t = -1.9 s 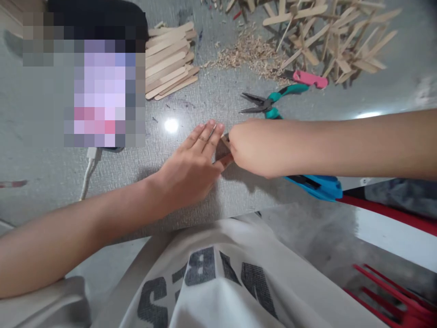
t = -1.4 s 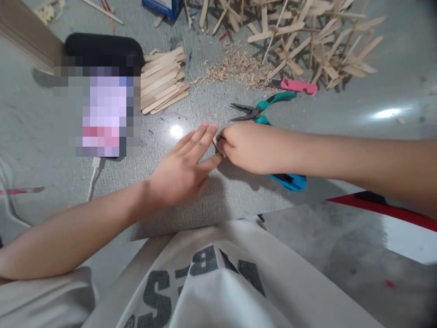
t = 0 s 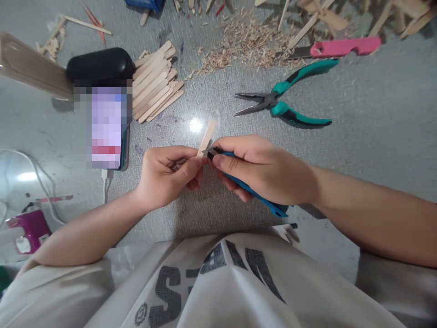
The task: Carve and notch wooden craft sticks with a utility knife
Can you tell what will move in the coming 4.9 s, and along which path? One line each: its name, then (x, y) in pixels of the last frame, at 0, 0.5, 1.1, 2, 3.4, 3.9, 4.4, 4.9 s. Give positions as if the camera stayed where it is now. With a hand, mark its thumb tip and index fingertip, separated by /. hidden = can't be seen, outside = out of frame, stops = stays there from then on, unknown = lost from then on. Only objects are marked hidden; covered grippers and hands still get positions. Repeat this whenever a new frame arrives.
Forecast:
blue and black utility knife: (246, 186) (243, 191) (241, 190) (241, 189) (251, 157) (255, 162) (259, 145) (246, 149)
wooden craft stick: (206, 142) (203, 142) (202, 140) (203, 143) (204, 145) (214, 152) (224, 151) (223, 147)
left hand: (205, 160)/(205, 172) (205, 159)/(203, 173) (206, 160)/(204, 168) (203, 161)/(203, 169) (202, 164)/(196, 150) (206, 171)/(213, 159) (213, 181)/(226, 157) (211, 179)/(229, 156)
right hand: (206, 161)/(216, 177) (205, 159)/(215, 174) (204, 160)/(214, 173) (206, 155)/(216, 168) (216, 139)/(227, 138) (224, 132)/(230, 135) (236, 149)/(258, 160) (235, 155)/(253, 163)

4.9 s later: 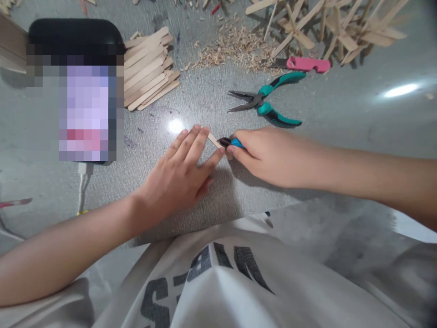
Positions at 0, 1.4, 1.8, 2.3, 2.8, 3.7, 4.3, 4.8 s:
blue and black utility knife: (238, 144) (308, 173) (227, 145) (240, 171) (228, 146) (247, 170) (227, 152) (218, 153)
wooden craft stick: (216, 142) (216, 139) (198, 126) (203, 130) (204, 132) (195, 128) (200, 147) (203, 144)
left hand: (204, 174)/(222, 151) (204, 161)/(210, 153) (205, 145)/(203, 149) (197, 148)/(199, 168) (199, 147)/(199, 166) (189, 141)/(191, 157) (194, 158)/(184, 155) (197, 155)/(194, 147)
right hand: (227, 149)/(245, 156) (221, 123)/(238, 143) (206, 149)/(217, 158) (211, 149)/(226, 163) (213, 151)/(224, 162) (217, 143)/(226, 159) (214, 157)/(229, 162) (213, 160)/(217, 161)

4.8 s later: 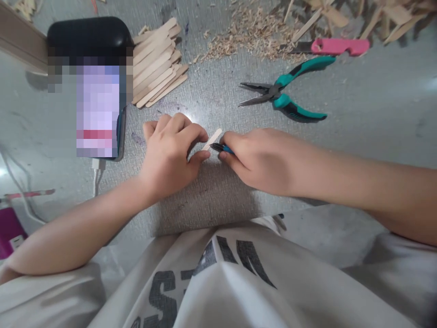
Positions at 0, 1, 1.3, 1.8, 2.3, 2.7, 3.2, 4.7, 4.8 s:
blue and black utility knife: (227, 150) (228, 149) (227, 149) (220, 144) (218, 146) (243, 130) (246, 141) stops
wooden craft stick: (212, 140) (212, 142) (212, 142) (209, 145) (209, 145) (214, 122) (219, 134) (218, 126) (217, 126)
left hand: (205, 152)/(202, 143) (204, 146)/(215, 137) (204, 147)/(215, 137) (203, 147)/(212, 138) (204, 148)/(214, 139) (203, 136)/(204, 135) (202, 139)/(202, 153) (202, 135)/(210, 146) (201, 134)/(211, 145)
right hand: (222, 157)/(226, 158) (223, 154)/(226, 152) (224, 154)/(226, 152) (234, 152)/(240, 164) (223, 145)/(236, 163) (229, 135)/(232, 141) (230, 146)/(232, 159) (223, 148)/(208, 147) (223, 146)/(209, 146)

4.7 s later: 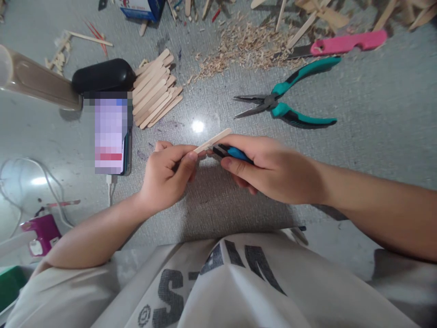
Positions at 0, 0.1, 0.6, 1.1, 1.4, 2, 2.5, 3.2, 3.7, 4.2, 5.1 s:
blue and black utility knife: (239, 156) (239, 154) (252, 185) (255, 193) (254, 189) (254, 182) (254, 183) (248, 177) (247, 185) (236, 159) (253, 185)
left hand: (196, 151)/(207, 160) (195, 151)/(208, 159) (198, 156)/(213, 160) (198, 161)/(203, 177) (199, 160)/(213, 168) (202, 156)/(212, 159) (200, 155)/(213, 159) (199, 155)/(211, 156) (200, 156)/(211, 154) (198, 157)/(212, 155) (198, 158)/(211, 162)
right hand: (218, 162)/(205, 161) (218, 160)/(205, 160) (213, 157)/(211, 166) (210, 160)/(212, 169) (207, 163)/(214, 170) (209, 157)/(209, 165) (210, 153)/(213, 165) (209, 149)/(214, 158) (208, 157)/(211, 166) (210, 159)/(221, 169) (210, 165)/(211, 171)

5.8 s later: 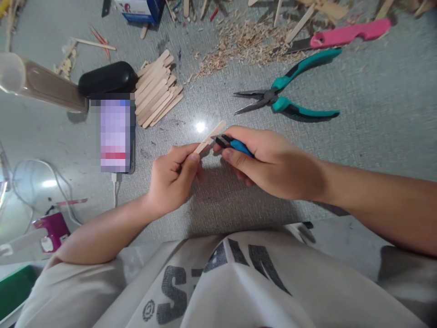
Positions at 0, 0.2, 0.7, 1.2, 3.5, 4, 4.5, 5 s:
blue and black utility knife: (242, 149) (238, 156) (235, 159) (240, 157) hidden (320, 147) (295, 149) (289, 148)
wooden craft stick: (209, 138) (208, 136) (211, 136) (218, 141) hidden (284, 162) (237, 150) (235, 149)
left hand: (199, 152)/(212, 154) (197, 152)/(210, 153) (199, 153)/(212, 152) (197, 149)/(202, 154) (271, 173)/(231, 149) (236, 196)/(251, 187) (235, 206)/(246, 167) (238, 197)/(236, 185)
right hand: (217, 154)/(219, 160) (217, 159)/(213, 162) (219, 161)/(209, 161) (214, 165)/(214, 166) unknown

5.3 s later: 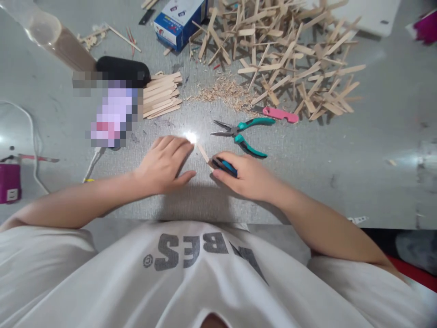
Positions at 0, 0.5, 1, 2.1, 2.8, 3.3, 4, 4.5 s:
blue and black utility knife: (227, 167) (227, 171) (226, 169) (223, 167) (219, 165) (219, 163) (219, 159) (209, 178)
wooden craft stick: (205, 156) (205, 156) (205, 156) (212, 163) (213, 162) (214, 161) (200, 144) (196, 142)
left hand: (194, 171)/(192, 151) (187, 155)/(185, 125) (193, 168)/(198, 152) (198, 198)/(217, 173) (197, 195)/(217, 173) (200, 197)/(216, 172) (187, 161)/(189, 152) (192, 155)/(194, 164)
right hand: (212, 171)/(214, 169) (215, 175)/(208, 171) (214, 176)/(215, 174) (220, 169)/(226, 175) (219, 170)/(223, 177) unknown

